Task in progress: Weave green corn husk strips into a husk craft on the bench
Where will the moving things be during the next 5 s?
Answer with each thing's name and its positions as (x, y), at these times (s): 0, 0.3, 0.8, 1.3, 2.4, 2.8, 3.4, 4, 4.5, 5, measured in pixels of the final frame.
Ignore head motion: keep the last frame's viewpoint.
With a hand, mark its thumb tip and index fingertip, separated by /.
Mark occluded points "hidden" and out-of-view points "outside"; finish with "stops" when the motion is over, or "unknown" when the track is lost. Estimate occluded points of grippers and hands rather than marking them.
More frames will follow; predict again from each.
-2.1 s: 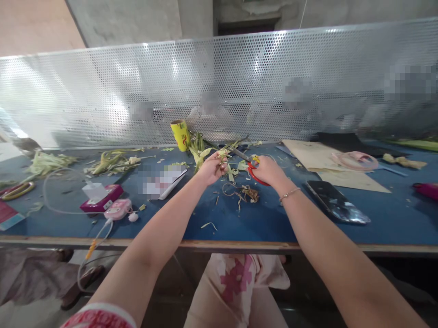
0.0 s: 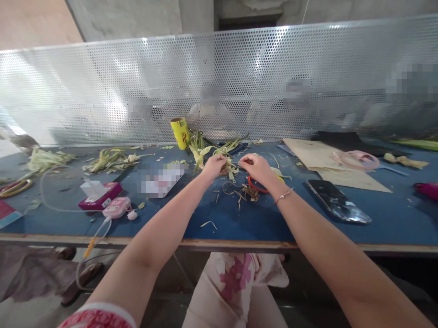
small folded husk piece: (224, 165) (213, 164) hidden hidden (184, 162) stops
green corn husk bundle on its stem: (198, 150) (198, 150) (198, 150) (198, 150) (197, 148) (199, 149) (242, 134) (255, 139) (251, 130) (252, 131)
left hand: (228, 160)/(226, 162) (217, 165)/(216, 167) (189, 152)/(189, 151) unknown
right hand: (240, 164)/(239, 165) (245, 171)/(246, 173) (244, 178)/(247, 176) (244, 179)/(246, 177) (244, 179)/(246, 178) (244, 179)/(246, 178) (253, 150)/(253, 149) (239, 163)/(239, 157) (233, 161)/(235, 160) (232, 163)/(235, 163)

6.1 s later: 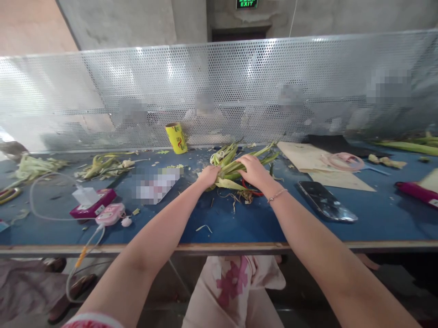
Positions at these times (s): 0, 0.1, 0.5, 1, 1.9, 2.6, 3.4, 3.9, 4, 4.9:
green corn husk bundle on its stem: (234, 169) (233, 170) (233, 172) (233, 168) (231, 173) (261, 176) (227, 172) (222, 158) (219, 157) (183, 154)
darker green husk leaf: hidden hidden hidden hidden hidden hidden hidden (223, 152) (223, 154) (211, 159)
right hand: (239, 169)/(234, 162) (239, 171)/(233, 162) (241, 173)/(238, 168) (241, 168)/(237, 160) (239, 170)/(237, 167) (233, 170)/(229, 171) (233, 165)/(230, 154) (224, 164)/(223, 163) (224, 164)/(223, 163) (220, 169)/(217, 168)

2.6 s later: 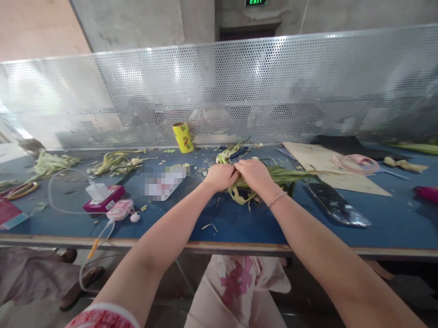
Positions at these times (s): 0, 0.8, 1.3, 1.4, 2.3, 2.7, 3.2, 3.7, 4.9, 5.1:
green corn husk bundle on its stem: (268, 176) (232, 171) (228, 157) (225, 156) (189, 152) (168, 147) (193, 140) (210, 156) (228, 164) (227, 165)
darker green husk leaf: hidden hidden (231, 151) (231, 153) (220, 157) (276, 135) (249, 154) (279, 165) stops
left hand: (238, 172)/(232, 175) (226, 164)/(242, 172) (223, 153)/(233, 156) (224, 151)/(233, 156) (183, 143)/(189, 143) (157, 141)/(167, 141) (188, 131)/(198, 135) (205, 148)/(217, 152) (230, 160)/(237, 163) (231, 161)/(239, 165)
right hand: (239, 169)/(235, 170) (240, 165)/(236, 153) (231, 163)/(230, 162) (231, 163)/(229, 162) (227, 168)/(224, 167) (277, 141)/(275, 143) (250, 152)/(247, 151) (243, 154)/(242, 154) (236, 154)/(241, 149) (239, 154)/(244, 154)

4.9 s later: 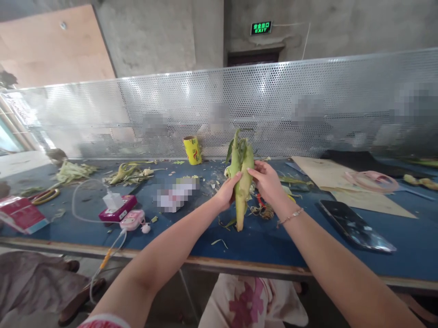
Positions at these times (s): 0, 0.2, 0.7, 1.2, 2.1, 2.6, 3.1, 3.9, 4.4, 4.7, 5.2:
green corn husk bundle on its stem: (240, 178) (238, 178) (236, 185) (223, 180) (199, 164) (173, 142) (199, 164) stops
pale green husk leaf: (248, 164) (252, 165) (245, 164) (240, 183) (248, 190) (274, 163) (261, 155) (227, 182) (231, 168) stops
left hand: (241, 173)/(247, 176) (242, 174)/(250, 178) (235, 172)/(245, 179) (223, 167)/(233, 172) (192, 153)/(201, 152) (165, 132)/(175, 138) (220, 153)/(223, 155) (229, 178)/(228, 174) (227, 171)/(226, 173) (230, 172)/(226, 173) (226, 174)/(226, 173)
right hand: (247, 168)/(252, 163) (250, 168)/(255, 168) (239, 178)/(240, 172) (232, 186)/(235, 188) (232, 199)/(234, 196) (275, 157)/(274, 159) (259, 162)/(256, 160) (275, 194)/(274, 185) (274, 194)/(271, 191) (274, 198)/(275, 194) (275, 197)/(274, 194)

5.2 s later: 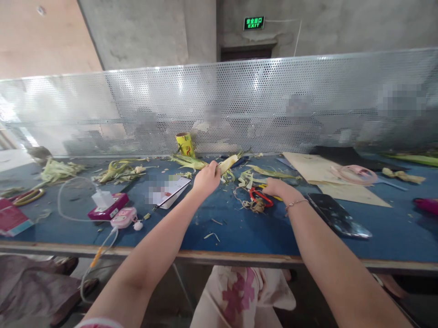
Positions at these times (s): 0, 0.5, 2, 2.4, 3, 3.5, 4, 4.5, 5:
red and yellow handled scissors: (261, 193) (264, 194) (261, 171) (248, 181) (239, 175) (243, 184) (248, 186) (256, 179) (255, 181)
pale green husk leaf: (226, 165) (223, 179) (214, 159) (214, 162) (222, 164) (223, 167) (224, 169) (221, 170) (217, 170)
left hand: (219, 170)/(219, 169) (224, 180)/(226, 171) (211, 166)/(211, 171) (210, 167)/(207, 168) (217, 170)/(215, 178) (218, 169)/(216, 180) (222, 174)/(222, 185) (220, 174)/(220, 179) (214, 173)/(214, 176)
right hand: (266, 192)/(265, 189) (255, 189)/(258, 183) (253, 174)/(261, 175) (233, 184)/(243, 185) (228, 184)/(237, 188) (231, 185)/(241, 192) (229, 186)/(238, 192) (242, 175)/(252, 185) (244, 184)/(252, 179)

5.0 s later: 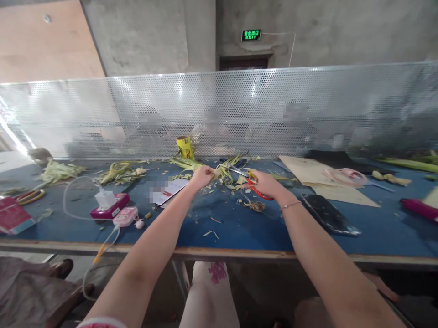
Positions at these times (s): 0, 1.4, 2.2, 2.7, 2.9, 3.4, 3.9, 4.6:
red and yellow handled scissors: (250, 179) (254, 184) (250, 189) stops
pale green husk leaf: (216, 172) (213, 170) (219, 182) (219, 183) (220, 183) (220, 184) (220, 183) (219, 177)
left hand: (213, 175)/(213, 177) (211, 167)/(208, 172) (221, 180)/(214, 181) (220, 181)/(214, 181) (218, 182)/(214, 181) (212, 180)/(215, 180) (212, 177)/(214, 177) (212, 172)/(211, 172)
right hand: (242, 185)/(249, 181) (246, 189)/(252, 186) (241, 196)/(251, 192) (241, 196)/(253, 193) (241, 197)/(253, 193) (242, 198)/(255, 195) (243, 196)/(252, 193) (243, 196)/(247, 190)

